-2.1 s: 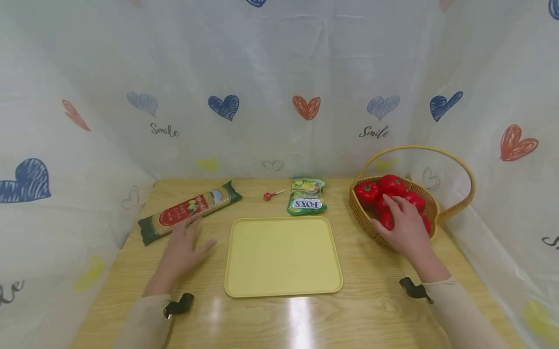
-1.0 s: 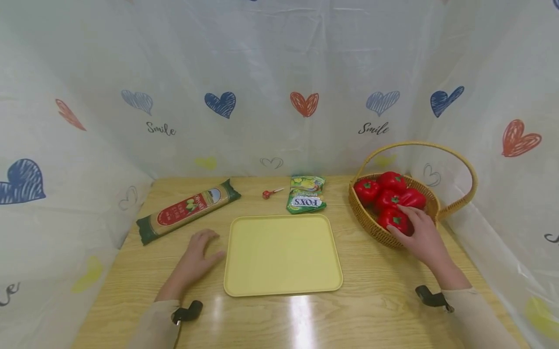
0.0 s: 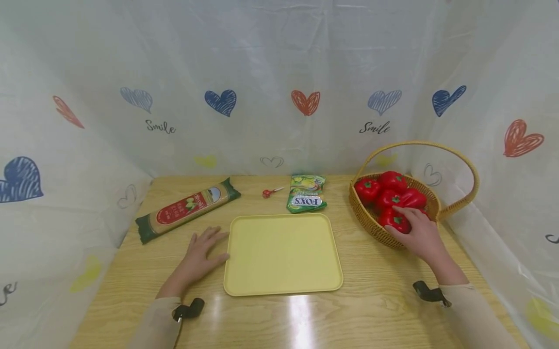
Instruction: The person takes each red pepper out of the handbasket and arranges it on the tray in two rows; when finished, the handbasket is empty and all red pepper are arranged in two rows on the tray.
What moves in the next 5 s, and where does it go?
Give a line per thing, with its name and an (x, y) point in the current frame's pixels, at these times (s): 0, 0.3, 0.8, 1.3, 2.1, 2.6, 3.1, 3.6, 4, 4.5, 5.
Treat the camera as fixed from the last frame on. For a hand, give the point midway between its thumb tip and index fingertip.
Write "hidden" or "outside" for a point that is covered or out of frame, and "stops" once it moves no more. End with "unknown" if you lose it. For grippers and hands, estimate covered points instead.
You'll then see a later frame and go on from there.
red bell pepper: (394, 220) (394, 220) (395, 219) (395, 219) (394, 218) (395, 216) (394, 213) (389, 212) (381, 214) (369, 218) (358, 221)
right hand: (390, 219) (390, 219) (392, 217) (393, 217) (392, 217) (392, 212) (391, 209) (385, 208) (376, 211) (364, 216) (352, 219)

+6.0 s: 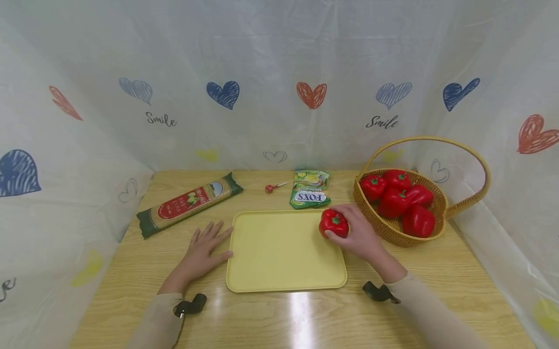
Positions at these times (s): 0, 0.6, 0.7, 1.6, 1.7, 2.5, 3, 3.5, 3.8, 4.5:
red bell pepper: (334, 224) (319, 225) (317, 225) (294, 223) (293, 222) (271, 220) (261, 216) (252, 217) stops
right hand: (326, 222) (311, 223) (309, 223) (286, 222) (283, 222) (261, 218) (252, 214) (242, 215) stops

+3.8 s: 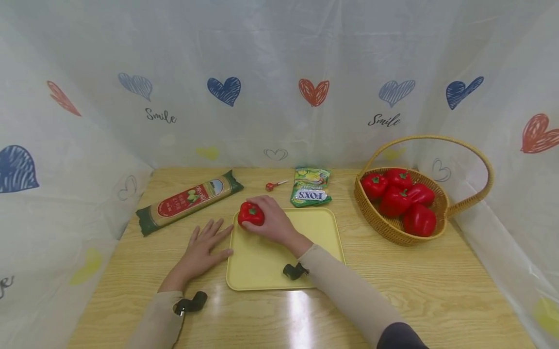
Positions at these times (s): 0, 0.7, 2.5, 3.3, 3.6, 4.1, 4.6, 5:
right hand: (241, 213) (239, 213) (261, 217) (278, 217) (285, 216) (296, 216) (307, 214) (317, 212)

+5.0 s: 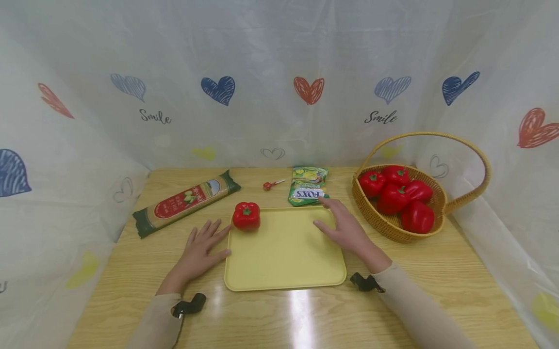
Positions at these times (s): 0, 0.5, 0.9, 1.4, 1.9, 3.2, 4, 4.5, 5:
right hand: (315, 211) (329, 208) (342, 204) (357, 200) (375, 195) (395, 188) (388, 194) stops

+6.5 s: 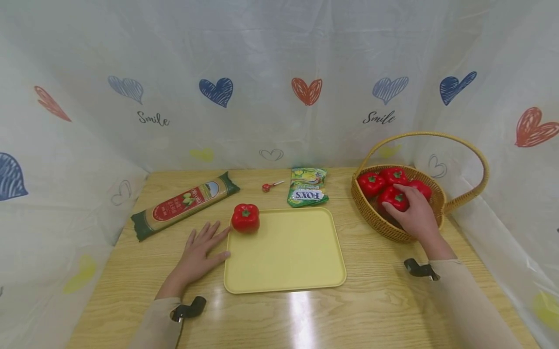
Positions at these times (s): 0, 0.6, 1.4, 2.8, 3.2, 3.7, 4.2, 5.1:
red bell pepper: (393, 202) (396, 202) (398, 202) (376, 210) (370, 214) (363, 216) (355, 218) (335, 221)
right hand: (389, 195) (392, 196) (393, 196) (370, 207) (363, 210) (357, 214) (349, 216) (328, 218)

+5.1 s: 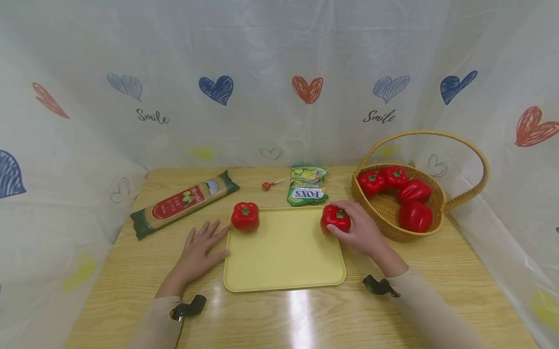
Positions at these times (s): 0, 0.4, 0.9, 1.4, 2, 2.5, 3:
red bell pepper: (335, 220) (328, 221) (318, 219) (308, 217) (294, 214) (286, 213) (283, 213)
right hand: (328, 217) (320, 219) (309, 216) (299, 214) (285, 212) (277, 210) (273, 211)

